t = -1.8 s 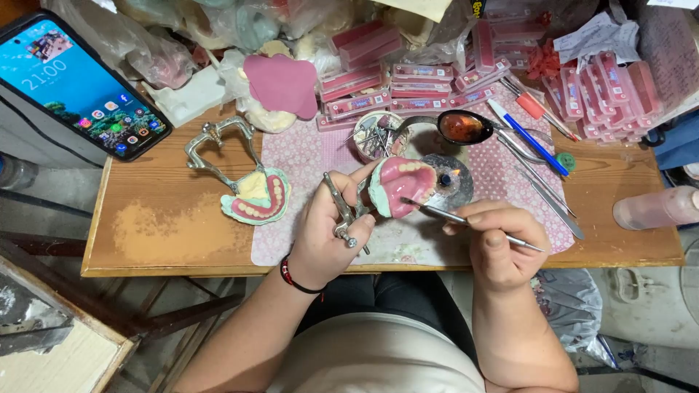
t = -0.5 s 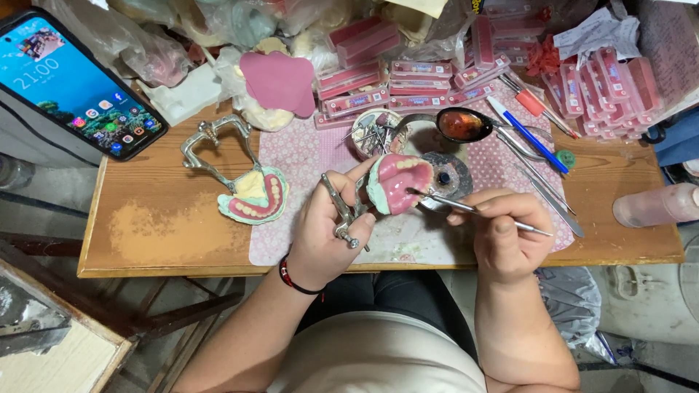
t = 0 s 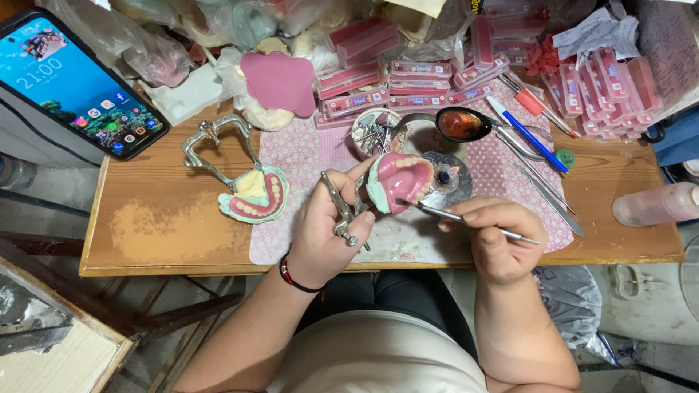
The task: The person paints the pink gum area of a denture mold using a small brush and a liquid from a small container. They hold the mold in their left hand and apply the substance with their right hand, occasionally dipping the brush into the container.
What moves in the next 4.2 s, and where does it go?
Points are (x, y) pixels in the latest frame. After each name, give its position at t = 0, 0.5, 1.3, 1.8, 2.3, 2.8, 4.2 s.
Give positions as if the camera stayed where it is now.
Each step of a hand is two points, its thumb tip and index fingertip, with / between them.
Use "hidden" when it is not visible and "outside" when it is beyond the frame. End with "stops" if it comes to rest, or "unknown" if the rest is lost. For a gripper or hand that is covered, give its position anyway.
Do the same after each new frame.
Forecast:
thin metal wax applicator tool: (470, 222) (458, 223) (479, 220) (513, 189) (517, 187) (530, 156) (471, 210)
right hand: (485, 232)/(466, 221) (474, 238)/(455, 223) (500, 234)/(478, 222) (549, 185)/(517, 188) (549, 174)/(521, 183) (552, 146)/(531, 149) (492, 217)/(468, 209)

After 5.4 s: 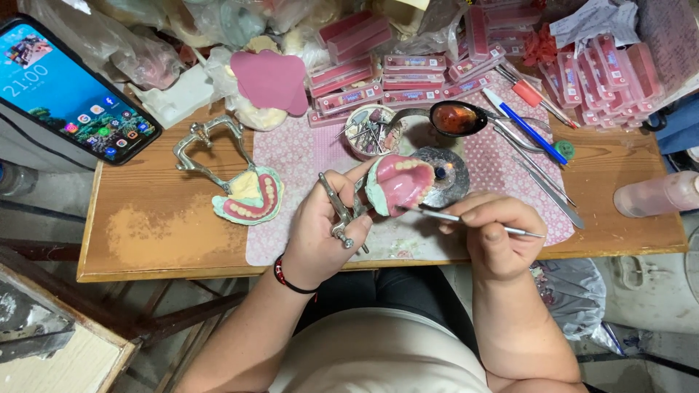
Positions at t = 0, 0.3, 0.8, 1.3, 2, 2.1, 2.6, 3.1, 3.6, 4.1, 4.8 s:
thin metal wax applicator tool: (470, 221) (474, 216) (505, 200) (512, 183) (513, 183) (512, 183) (500, 200) (474, 211) (480, 210) (469, 215) (460, 220)
right hand: (488, 230)/(464, 222) (493, 224)/(469, 217) (542, 203)/(506, 201) (531, 167)/(511, 175) (535, 168)/(514, 173) (535, 168)/(514, 173) (531, 198)/(496, 198) (486, 219)/(462, 210) (494, 218)/(468, 212) (476, 226)/(451, 216) (466, 234)/(443, 218)

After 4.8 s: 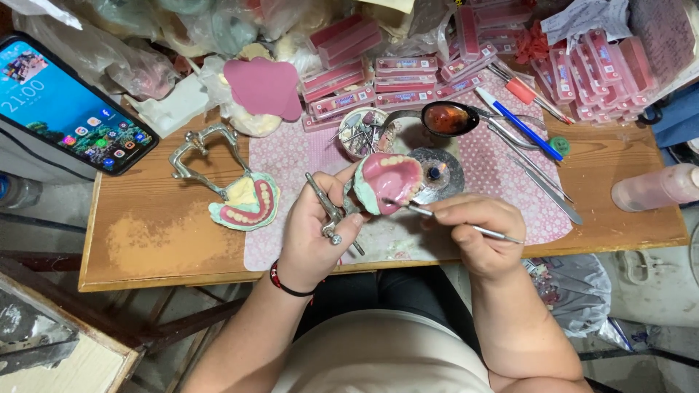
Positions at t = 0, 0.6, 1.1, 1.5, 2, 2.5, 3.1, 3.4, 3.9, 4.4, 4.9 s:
upper denture mold on metal articulator arm: (387, 183) (387, 185) (388, 185) (387, 184) (385, 184) (384, 183) (383, 183) (384, 182) (381, 182) (374, 168) (148, 211)
thin metal wax applicator tool: (452, 221) (453, 215) (465, 207) (472, 209) (470, 215) (465, 224) (501, 184) (518, 165) (521, 168) (509, 181) (483, 185)
left hand: (359, 212)/(337, 204) (361, 214)/(340, 207) (361, 215)/(341, 208) (360, 214)/(338, 205) (359, 212)/(338, 203) (355, 214)/(335, 202) (355, 214)/(335, 201) (358, 213)/(335, 201) (357, 211)/(333, 199) (358, 212)/(332, 193) (172, 274)/(126, 261)
right hand: (458, 234)/(436, 219) (454, 229)/(436, 212) (467, 213)/(450, 203) (478, 216)/(456, 204) (480, 224)/(455, 214) (472, 241)/(448, 227) (524, 194)/(497, 180) (522, 157)/(511, 154) (533, 166)/(522, 163) (517, 195)/(513, 191) (495, 196)/(491, 192)

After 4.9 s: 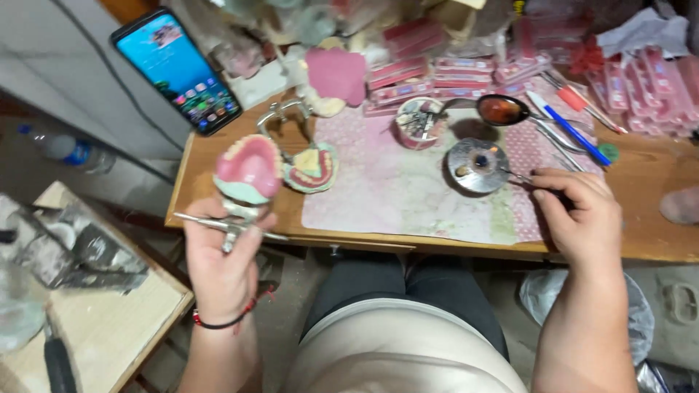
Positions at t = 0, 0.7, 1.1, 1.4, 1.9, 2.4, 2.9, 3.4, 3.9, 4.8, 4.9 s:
upper denture mold on metal articulator arm: (248, 172) (221, 195) (226, 201) (222, 196) (224, 189) stops
lower denture mold on metal articulator frame: (311, 167) (311, 167) (306, 184) (318, 186) (371, 198) (397, 216) (316, 212) (338, 223) (427, 201) stops
thin metal wax applicator tool: (526, 180) (550, 189) (550, 189) (550, 189) (550, 189) (550, 189) (550, 189) (550, 189) (540, 187) (549, 180) (547, 180)
left hand: (257, 228)/(224, 214) (235, 226)/(207, 227) (227, 222)/(200, 224) (220, 217)/(170, 213) (248, 235)/(151, 210) (407, 233)/(410, 189) (343, 226)/(319, 184) (367, 236)/(343, 195) (439, 215)/(446, 176) (434, 217)/(435, 177) (436, 219)/(438, 176)
right hand: (539, 188)/(535, 184) (332, 222)/(337, 160) (313, 215)/(328, 138) (323, 220)/(336, 145) (376, 227)/(400, 158) (401, 238)/(428, 178) (401, 207)/(399, 178) (344, 288)/(326, 270) (548, 193)/(549, 188) (547, 177)/(532, 165) (548, 176)/(530, 165)

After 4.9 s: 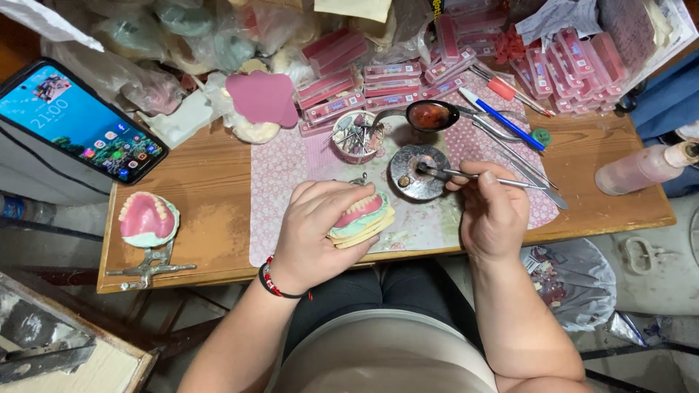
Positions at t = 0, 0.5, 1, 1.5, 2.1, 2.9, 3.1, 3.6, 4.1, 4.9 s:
lower denture mold on metal articulator frame: (360, 216) (378, 205) (371, 200) (376, 202) (377, 207) (377, 211) (375, 210) (373, 211) (371, 214) (383, 222)
thin metal wax applicator tool: (484, 178) (487, 171) (489, 154) (478, 155) (483, 152) (482, 171) (468, 201) (471, 215) (480, 195) (443, 207)
left hand: (376, 232)/(372, 189) (390, 221)/(396, 176) (384, 219)/(385, 172) (389, 217)/(391, 176) (390, 221)/(395, 188) (388, 225)/(392, 192) (392, 224)/(396, 189) (393, 228)/(397, 193) (393, 235)/(394, 194) (392, 236)/(391, 201)
right hand: (484, 175)/(468, 164) (488, 168)/(471, 160) (489, 151)/(471, 142) (488, 153)/(469, 147) (502, 148)/(487, 145) (510, 158)/(487, 164) (488, 195)/(466, 195) (480, 221)/(463, 216) (504, 217)/(472, 208) (399, 241)/(435, 230)

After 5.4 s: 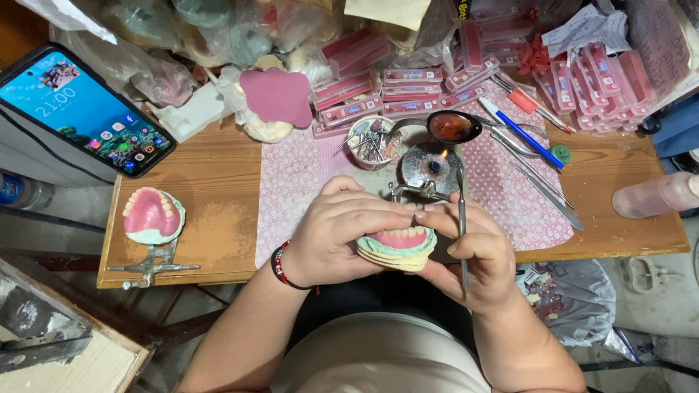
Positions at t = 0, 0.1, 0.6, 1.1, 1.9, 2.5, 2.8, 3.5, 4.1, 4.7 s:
thin metal wax applicator tool: (462, 229) (461, 229) (513, 154) (501, 168) (484, 259) (498, 263) (499, 253) (522, 152) (496, 242) (510, 227)
left hand: (406, 262)/(410, 223) (406, 269)/(407, 225) (398, 271)/(403, 220) (395, 273)/(401, 223) (400, 271)/(405, 226) (402, 272)/(407, 228) (400, 272)/(406, 228) (393, 275)/(401, 229) (398, 267)/(404, 233) (398, 266)/(408, 236)
right hand: (408, 265)/(452, 253) (407, 273)/(450, 254) (520, 148)/(505, 142) (518, 164)/(500, 161) (487, 264)/(466, 255) (497, 267)/(478, 260) (504, 259)/(486, 252) (531, 144)/(516, 144) (504, 244)/(487, 242) (499, 231)/(491, 231)

